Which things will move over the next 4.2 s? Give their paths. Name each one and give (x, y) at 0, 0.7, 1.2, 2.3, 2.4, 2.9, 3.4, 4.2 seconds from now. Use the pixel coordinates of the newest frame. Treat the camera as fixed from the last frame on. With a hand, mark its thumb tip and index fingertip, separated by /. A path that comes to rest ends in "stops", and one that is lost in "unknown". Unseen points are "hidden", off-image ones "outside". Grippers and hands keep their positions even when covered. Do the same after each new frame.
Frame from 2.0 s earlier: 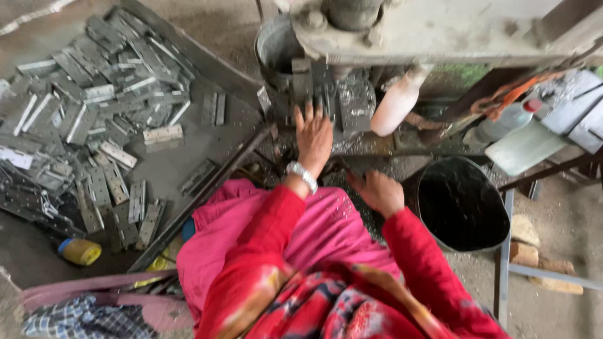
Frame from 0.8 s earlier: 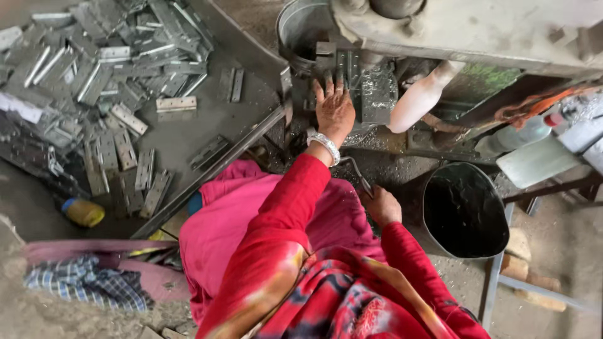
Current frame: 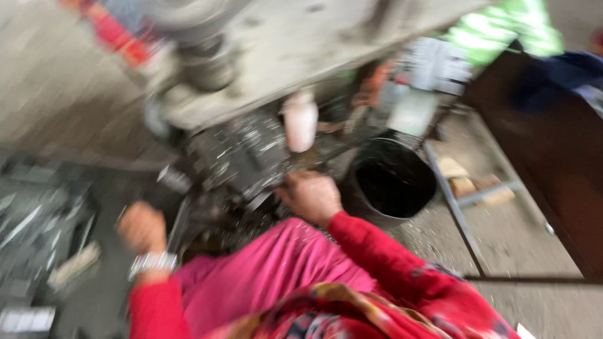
bent metal lever handle: (280, 187) (260, 191) (273, 191) (283, 194) (284, 196) (296, 203) (290, 201) (287, 199)
steel hinge: (125, 215) (162, 191) (222, 140) (224, 136) (221, 135) (218, 128) (213, 127) (233, 147)
left hand: (149, 215)/(142, 216) (155, 205)/(152, 194) (255, 174)/(237, 157) (246, 164)/(229, 151) (246, 165)/(230, 153) (243, 156)/(233, 147) (238, 153)/(228, 143) (259, 191)/(245, 171)
right hand: (276, 190)/(292, 183) (260, 193)/(276, 187) (275, 193)/(286, 181) (290, 202)/(308, 198) (292, 206)/(310, 202) (294, 207)/(311, 207) (296, 214)/(312, 211) (290, 188)/(302, 171)

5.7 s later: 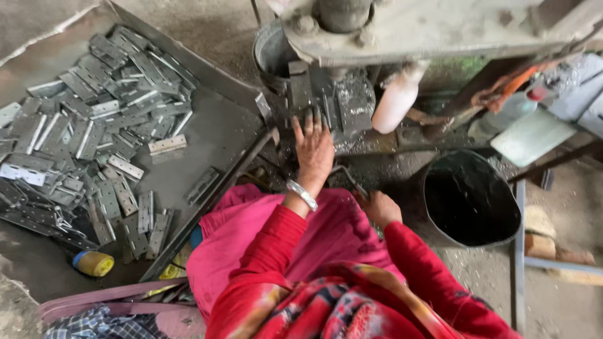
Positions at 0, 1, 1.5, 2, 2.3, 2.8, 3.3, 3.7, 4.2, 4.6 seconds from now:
bent metal lever handle: (353, 183) (349, 181) (344, 173) (345, 175) (349, 174) (348, 166) (344, 170) (347, 173) (351, 177) (352, 187)
steel hinge: (204, 186) (204, 186) (204, 186) (204, 186) (204, 186) (201, 162) (303, 122) (313, 105) (313, 96) (312, 93)
left hand: (330, 131)/(321, 117) (323, 133)/(319, 119) (321, 121)/(317, 113) (321, 120)/(315, 108) (303, 127)/(296, 110) (205, 170)/(205, 170) (301, 121)/(296, 107) (327, 142)/(317, 135) (326, 137)/(318, 127) (326, 137)/(319, 129)
right hand: (351, 192)/(369, 203) (354, 190)/(369, 198) (354, 188)/(370, 198) (352, 188)/(366, 190) (353, 195)/(364, 198) (353, 177)/(368, 167) (349, 181)/(361, 176) (353, 185)/(365, 181) (356, 188)/(371, 187) (353, 195)/(368, 199)

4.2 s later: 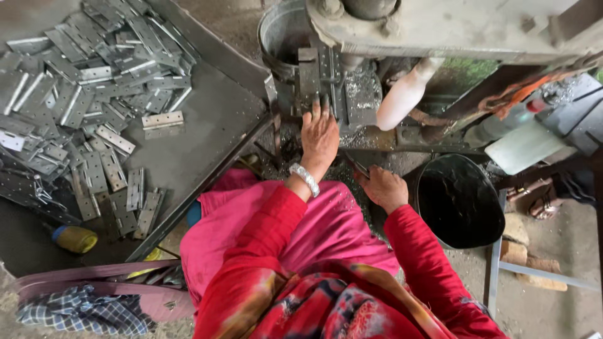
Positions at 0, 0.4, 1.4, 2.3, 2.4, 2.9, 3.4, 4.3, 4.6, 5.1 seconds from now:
steel hinge: (331, 75) (330, 72) (329, 66) (337, 78) (334, 80) (327, 80) (325, 86) (327, 83) (328, 71) (326, 65)
left hand: (336, 121)/(328, 110) (335, 120)/(329, 112) (329, 102)/(327, 93) (352, 108)/(353, 95) (350, 110)/(346, 106) (339, 113)/(329, 103) (333, 122)/(325, 108) (330, 117)/(325, 111) (326, 117)/(324, 112) (329, 105)/(326, 95)
right hand: (359, 176)/(374, 176) (356, 182)/(370, 188) (356, 181)/(373, 185) (367, 145)/(377, 143) (367, 146)/(378, 143) (358, 151)/(374, 143) (352, 184)/(371, 187) (349, 178)/(366, 183) (349, 186)/(363, 193) (349, 182)/(362, 191)

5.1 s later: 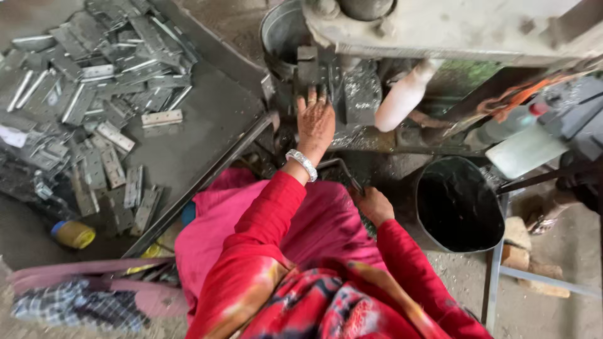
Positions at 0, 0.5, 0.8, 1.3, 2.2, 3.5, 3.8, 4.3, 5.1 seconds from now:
bent metal lever handle: (351, 179) (355, 175) (357, 166) (357, 166) (357, 166) (356, 167) (352, 181) (352, 170) (357, 167)
steel hinge: (179, 98) (179, 98) (179, 98) (179, 98) (305, 127) (333, 91) (331, 86) (333, 76) (340, 81)
left hand: (329, 112)/(327, 103) (338, 100)/(335, 86) (207, 125)/(206, 117) (167, 122)/(153, 125) (311, 124)/(301, 123) (337, 126)/(328, 114) (334, 123)/(327, 113) (334, 116)/(328, 101) (335, 105)/(331, 94)
right hand: (349, 189)/(362, 198) (361, 190)/(370, 194) (380, 162)/(404, 152) (370, 157)/(391, 153) (361, 162)/(374, 144) (368, 161)/(380, 159) (351, 190)/(366, 198) (355, 181)/(368, 194) (360, 174)/(374, 188)

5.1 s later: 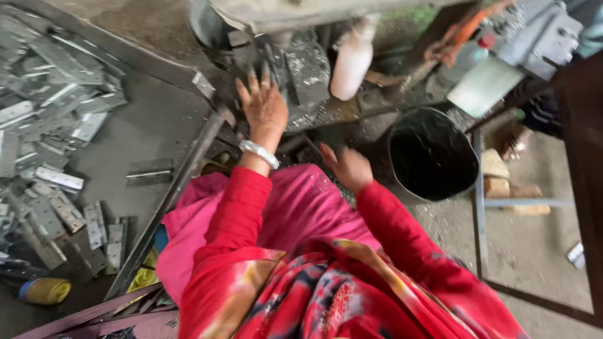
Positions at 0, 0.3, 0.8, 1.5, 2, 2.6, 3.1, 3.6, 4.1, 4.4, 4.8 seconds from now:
bent metal lever handle: (316, 149) (311, 150) (311, 149) (321, 158) (314, 157) (317, 150) (320, 158) (320, 161) (318, 157) (318, 153) (323, 156)
steel hinge: (269, 66) (263, 68) (266, 63) (262, 47) (282, 123) (271, 92) (268, 74) (267, 71) (261, 61) (268, 68) hidden
left hand: (276, 91)/(269, 80) (273, 94)/(269, 82) (275, 89)/(270, 76) (275, 81)/(268, 67) (280, 146)/(280, 134) (288, 125)/(278, 112) (285, 100)/(270, 87) (286, 96)/(273, 85) (276, 89)/(266, 78) (279, 97)/(272, 86) (273, 103)/(266, 89)
right hand: (320, 155)/(338, 165) (320, 156)/(332, 166) (319, 154)/(340, 164) (322, 163)/(338, 168) (326, 170)/(338, 162) (325, 163)/(335, 161) (324, 171)/(339, 171) (321, 167)/(336, 168) (324, 171)/(332, 167) (323, 164)/(340, 167) (327, 171)/(342, 161)

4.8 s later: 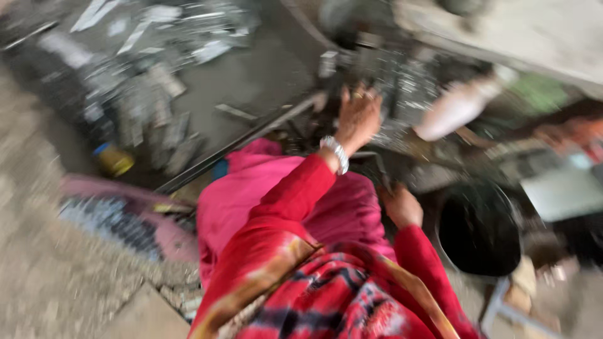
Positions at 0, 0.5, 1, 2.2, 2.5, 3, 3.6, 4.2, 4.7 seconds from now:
bent metal lever handle: (383, 173) (389, 158) (388, 159) (380, 182) (383, 165) (382, 172) (384, 173) (395, 163) (393, 157)
steel hinge: (236, 111) (241, 104) (353, 109) (386, 78) (388, 65) (388, 68) (391, 58) (396, 76) (387, 82)
left hand: (374, 103)/(373, 88) (244, 117)/(239, 93) (346, 102)/(353, 84) (379, 115)/(376, 102) (380, 107)/(376, 95) (379, 99)/(377, 85) (382, 87)/(380, 76) (395, 112)/(404, 100) (373, 130)/(369, 118)
right hand: (381, 188)/(397, 186) (399, 150)/(416, 144) (397, 152)/(411, 153) (375, 194)/(386, 200) (382, 179)/(398, 189) (380, 185)/(393, 193) (377, 184)/(389, 190) (407, 148)/(420, 147) (405, 147)/(415, 151)

